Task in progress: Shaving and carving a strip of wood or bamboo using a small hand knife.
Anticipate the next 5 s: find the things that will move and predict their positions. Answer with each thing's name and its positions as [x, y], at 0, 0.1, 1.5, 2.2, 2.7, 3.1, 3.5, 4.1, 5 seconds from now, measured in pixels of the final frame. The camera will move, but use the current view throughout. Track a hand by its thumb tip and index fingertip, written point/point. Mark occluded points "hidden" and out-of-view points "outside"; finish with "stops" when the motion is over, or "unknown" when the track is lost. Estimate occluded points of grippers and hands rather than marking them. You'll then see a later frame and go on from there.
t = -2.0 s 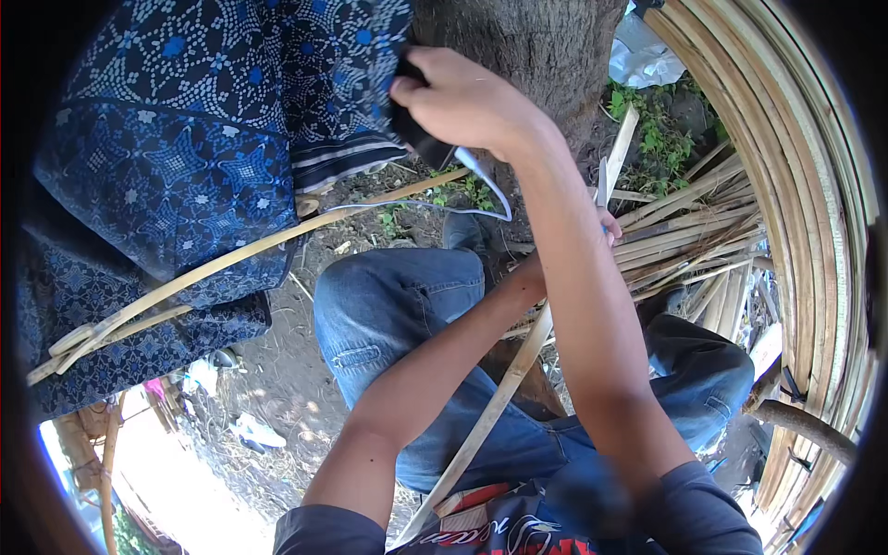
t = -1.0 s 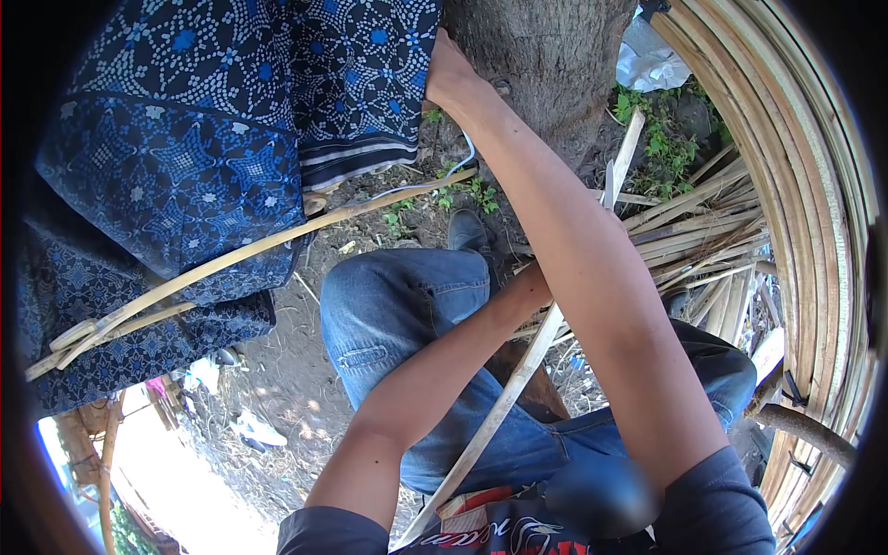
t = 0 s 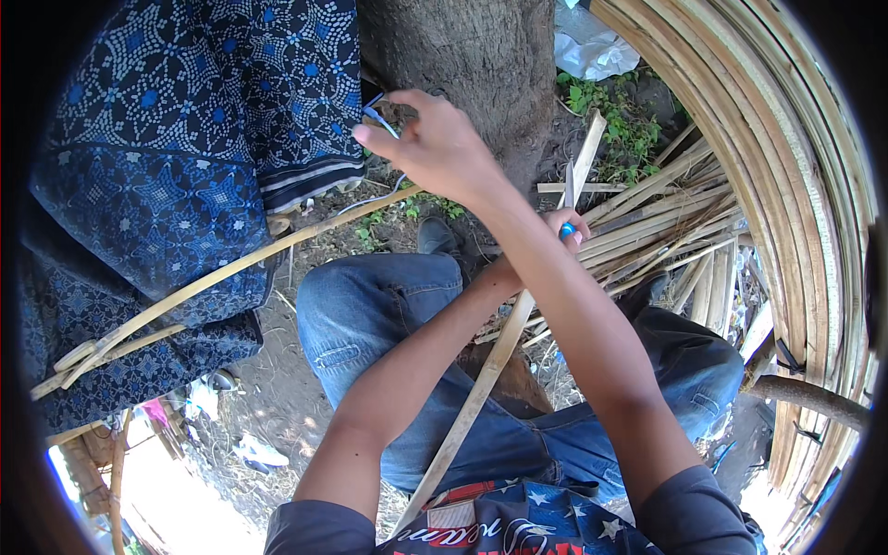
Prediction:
long flat bamboo strip: [516, 322] [514, 323] [512, 311] [553, 287] [563, 295] [561, 289] [555, 299] [575, 312] [569, 297]
small knife with blue handle: [569, 215] [569, 214] [567, 246] [610, 216] [656, 211] [631, 224] [644, 211] [645, 197] [591, 275]
white cable: [390, 130] [375, 119] [416, 167] stops
left hand: [584, 238]/[587, 230] [581, 234]/[584, 228] [577, 233]/[574, 229] [612, 217]/[593, 200] [595, 217]/[610, 246] [575, 208]/[615, 228] [539, 208]/[599, 252] [610, 287]/[604, 302] [600, 300]/[598, 305]
right hand: [376, 135]/[394, 119] [356, 120]/[373, 109] [509, 115]/[523, 96] [618, 232]/[596, 249] [673, 222]/[675, 217] [636, 235]/[638, 225] [644, 221]/[647, 230] [634, 208]/[636, 231] [590, 288]/[615, 282]

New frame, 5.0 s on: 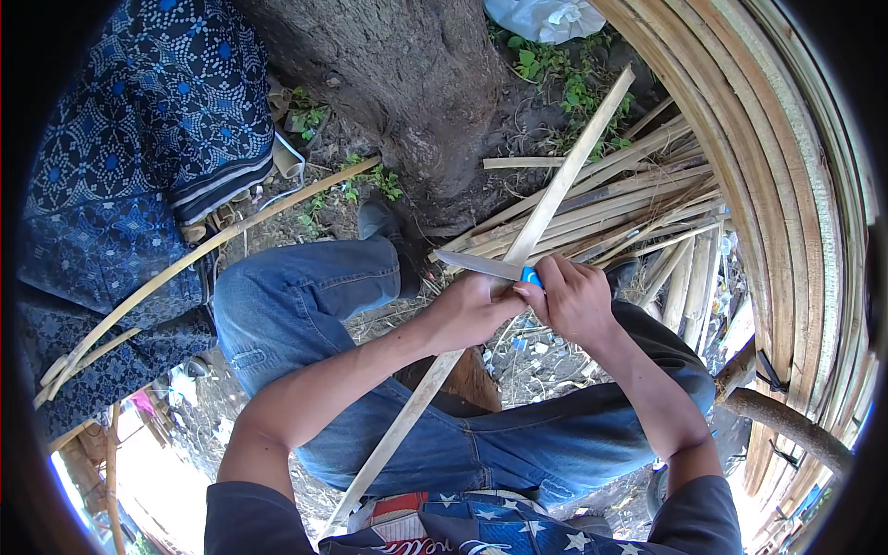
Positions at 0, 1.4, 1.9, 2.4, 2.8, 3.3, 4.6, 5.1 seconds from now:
long flat bamboo strip: [486, 298] [505, 303] [478, 283] [487, 288] [500, 290] [495, 313] [484, 302] [469, 295]
small knife with blue handle: [516, 272] [628, 162] [533, 242] [521, 268] [580, 212] [649, 172] [589, 192] [543, 226]
left hand: [523, 303]/[522, 308] [526, 308]/[532, 313] [508, 277]/[516, 284] [517, 293]/[522, 302] [524, 300]/[536, 301] [514, 324]/[521, 329] [500, 294]/[499, 293] [488, 281]/[488, 283]
right hand: [512, 287]/[547, 281] [620, 181]/[639, 202] [542, 245]/[566, 251] [519, 278]/[556, 269] [574, 221]/[604, 218] [647, 176]/[660, 195] [584, 202]/[608, 216] [542, 234]/[562, 246]

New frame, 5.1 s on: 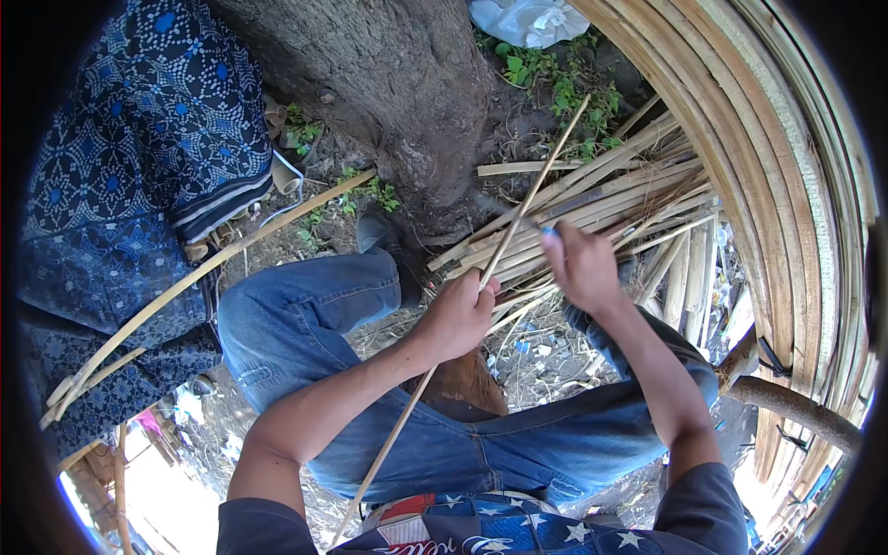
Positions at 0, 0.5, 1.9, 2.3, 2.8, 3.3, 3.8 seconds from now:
small knife with blue handle: [541, 229] [560, 207] [561, 210] [546, 220] [588, 196] [653, 173] [511, 269]
left hand: [490, 286]/[490, 288] [487, 290]/[480, 289] [485, 297]/[482, 276] [482, 297]/[477, 280] [488, 315]/[485, 301] [488, 309]/[485, 296] [496, 240]/[501, 265]
right hand: [541, 237]/[560, 248] [560, 213]/[581, 227] [558, 219]/[578, 233] [543, 229]/[568, 243] [586, 203]/[602, 216] [656, 178]/[652, 203] [515, 278]/[538, 283]

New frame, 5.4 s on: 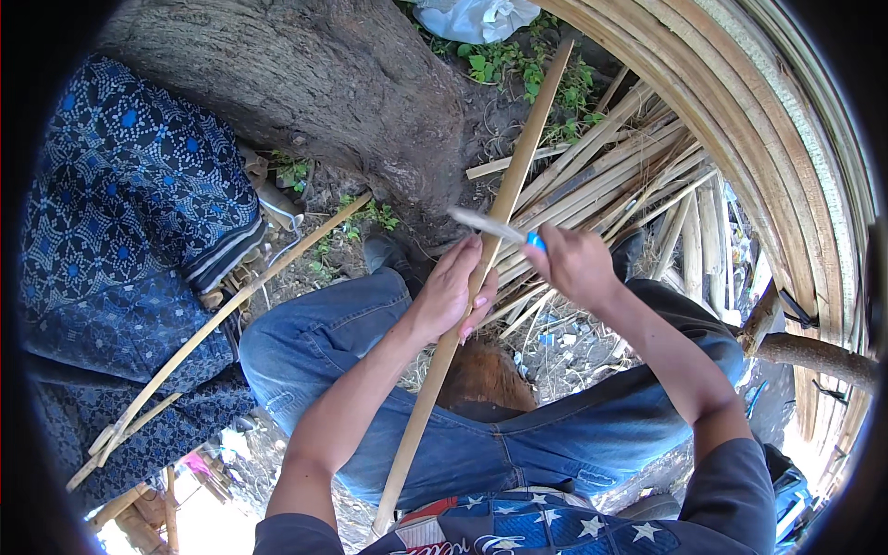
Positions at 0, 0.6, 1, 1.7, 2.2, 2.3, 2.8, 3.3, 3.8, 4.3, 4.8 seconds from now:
long flat bamboo strip: [473, 284] [472, 285] [489, 300] [476, 291] [479, 289] [473, 287] [483, 283] [477, 287] [479, 295] [482, 286] [494, 301]
small knife with blue handle: [519, 236] [530, 227] [598, 147] [524, 252] [562, 190] [527, 232] [534, 232] [517, 249] [568, 187] [541, 228] [610, 146]
left hand: [480, 241]/[504, 252] [472, 241]/[498, 259] [488, 273]/[514, 285] [478, 251]/[508, 262] [477, 257]/[504, 266] [475, 249]/[505, 259] [481, 253]/[512, 254] [478, 252]/[506, 257] [484, 258]/[506, 277] [487, 258]/[503, 278] [492, 277]/[511, 300]
right hand: [518, 251]/[551, 249] [529, 238]/[559, 237] [602, 157]/[619, 181] [524, 267]/[554, 256] [558, 197]/[579, 211] [530, 241]/[557, 239] [536, 238]/[567, 235] [523, 255]/[550, 250] [563, 191]/[579, 206] [540, 241]/[572, 233] [604, 156]/[624, 177]

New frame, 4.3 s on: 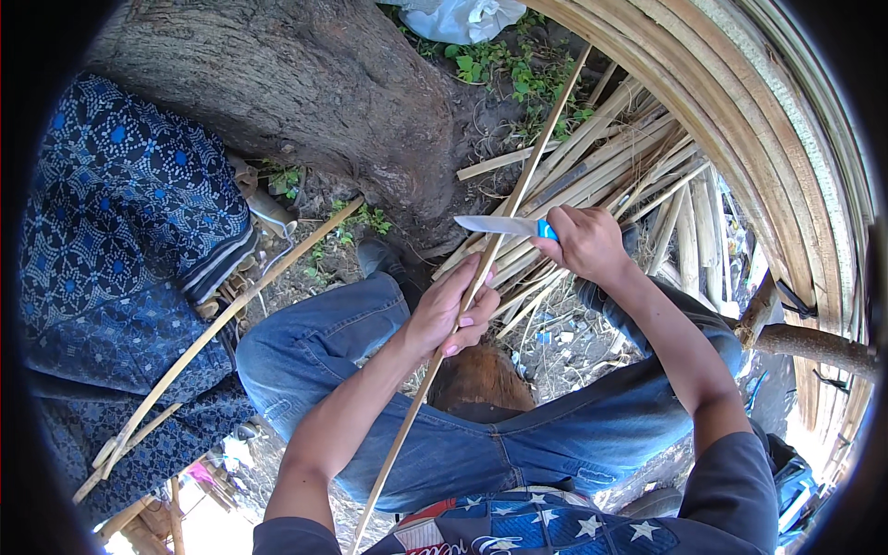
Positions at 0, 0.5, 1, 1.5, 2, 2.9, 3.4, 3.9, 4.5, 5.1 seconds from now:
long flat bamboo strip: [473, 289] [486, 303] [462, 288] [493, 303] [479, 295] [489, 300] [453, 299] [459, 295] [441, 277] [460, 290]
small knife with blue handle: [531, 228] [600, 143] [516, 227] [630, 134] [614, 144] [655, 190] [593, 165] [557, 185] [584, 209] [602, 159]
left hand: [478, 260]/[494, 280] [484, 279]/[503, 301] [464, 247]/[486, 269] [483, 288]/[505, 312] [477, 277]/[491, 300] [475, 303]/[483, 319] [460, 250]/[476, 267] [467, 238]/[483, 252] [441, 220]/[457, 237] [469, 238]/[482, 257]
right hand: [531, 241]/[563, 232] [594, 153]/[615, 173] [527, 226]/[542, 237] [629, 140]/[637, 159] [611, 145]/[617, 162] [654, 182]/[653, 195] [601, 168]/[605, 198] [572, 181]/[565, 224] [584, 193]/[601, 221] [598, 171]/[610, 184]

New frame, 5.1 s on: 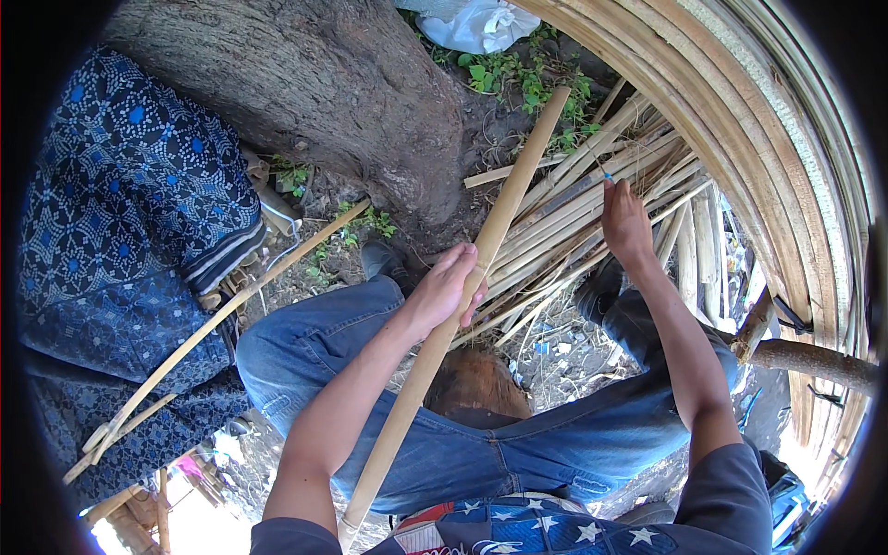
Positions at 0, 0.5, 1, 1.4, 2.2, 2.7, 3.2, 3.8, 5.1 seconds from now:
long flat bamboo strip: [462, 296] [449, 291] [466, 285] [477, 288] [468, 280] [505, 288] [475, 294] stops
small knife with blue handle: [605, 173] [522, 244] [518, 252] [548, 207] [539, 223] [561, 185] [518, 229] [489, 312] [498, 300]
left hand: [473, 245]/[485, 265] [453, 232]/[476, 229] [469, 241]/[492, 249] [481, 255]/[503, 261] [463, 231]/[490, 240] [487, 257]/[514, 286] [477, 257]/[500, 277] [484, 252]/[496, 274] [484, 247]/[492, 266]
right hand: [601, 184]/[612, 198] [530, 256]/[548, 247] [526, 265]/[540, 260] [544, 228]/[565, 229] [537, 232]/[539, 255] [541, 216]/[546, 237] [530, 237]/[541, 254] [498, 324]/[527, 317] [500, 313]/[528, 306]

